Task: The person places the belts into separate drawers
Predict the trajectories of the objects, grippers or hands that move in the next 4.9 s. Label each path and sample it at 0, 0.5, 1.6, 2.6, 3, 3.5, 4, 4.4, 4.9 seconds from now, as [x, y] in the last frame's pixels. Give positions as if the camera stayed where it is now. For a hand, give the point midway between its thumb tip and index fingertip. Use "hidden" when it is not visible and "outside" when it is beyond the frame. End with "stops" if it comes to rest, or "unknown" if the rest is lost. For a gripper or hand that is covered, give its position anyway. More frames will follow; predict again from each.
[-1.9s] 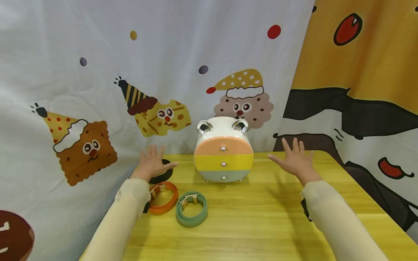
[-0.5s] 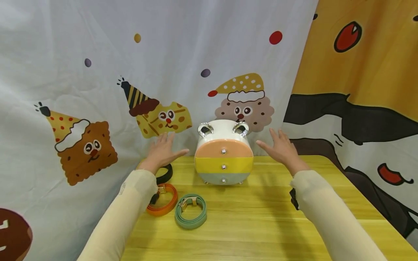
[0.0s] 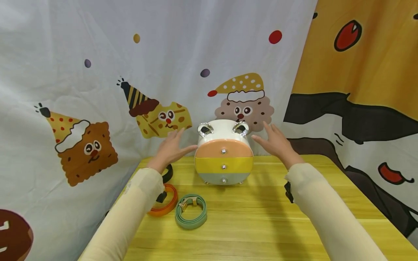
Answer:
left hand: [191, 136] [200, 132] [218, 141] [225, 150] stops
right hand: [260, 128] [255, 125] [243, 122] [239, 126] stops

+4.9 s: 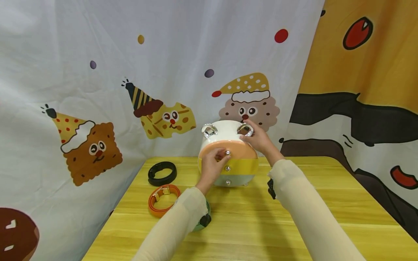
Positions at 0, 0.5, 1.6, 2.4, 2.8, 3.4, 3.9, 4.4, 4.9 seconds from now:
left hand: [230, 153] [231, 154] [232, 154] [232, 157] [232, 158] [232, 161] stops

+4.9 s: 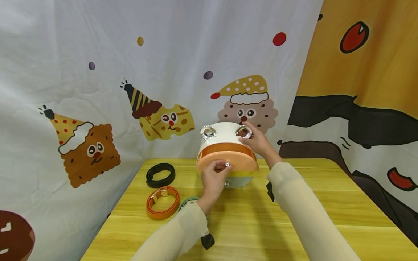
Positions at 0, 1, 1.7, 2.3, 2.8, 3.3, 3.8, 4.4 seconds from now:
left hand: [231, 166] [232, 172] [231, 174] [224, 177] [205, 176] [180, 171] [159, 169] [149, 172]

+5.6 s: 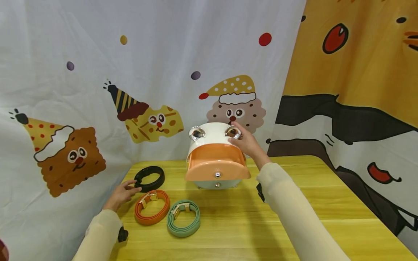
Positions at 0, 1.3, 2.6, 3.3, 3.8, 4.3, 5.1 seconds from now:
coiled black belt: [150, 178] [148, 179] [148, 174] [151, 164] [157, 157] [173, 152] [203, 150]
left hand: [138, 185] [143, 187] [142, 185] [140, 175] [141, 167] [155, 161] [186, 156]

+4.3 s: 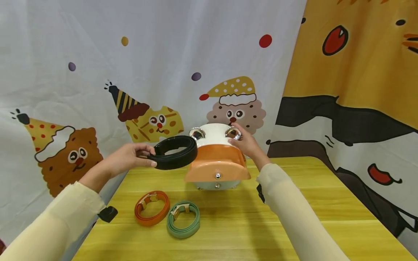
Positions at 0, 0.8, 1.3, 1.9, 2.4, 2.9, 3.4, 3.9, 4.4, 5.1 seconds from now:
coiled black belt: [174, 152] [204, 151] [207, 153] [210, 155] [213, 155] [214, 154] stops
left hand: [155, 161] [186, 157] [190, 156] [194, 157] [199, 157] [202, 156] [204, 155] [204, 158] [200, 152] [200, 146]

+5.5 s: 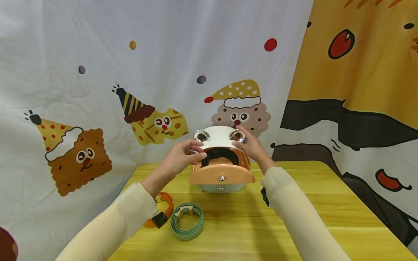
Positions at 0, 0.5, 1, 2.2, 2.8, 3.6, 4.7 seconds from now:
peach top drawer with silver knob: [222, 173] [222, 173] [222, 173] [223, 169] [222, 163] [221, 157] [221, 156]
left hand: [206, 151] [209, 164] [216, 177] [224, 177] [224, 169] [223, 163] [221, 163]

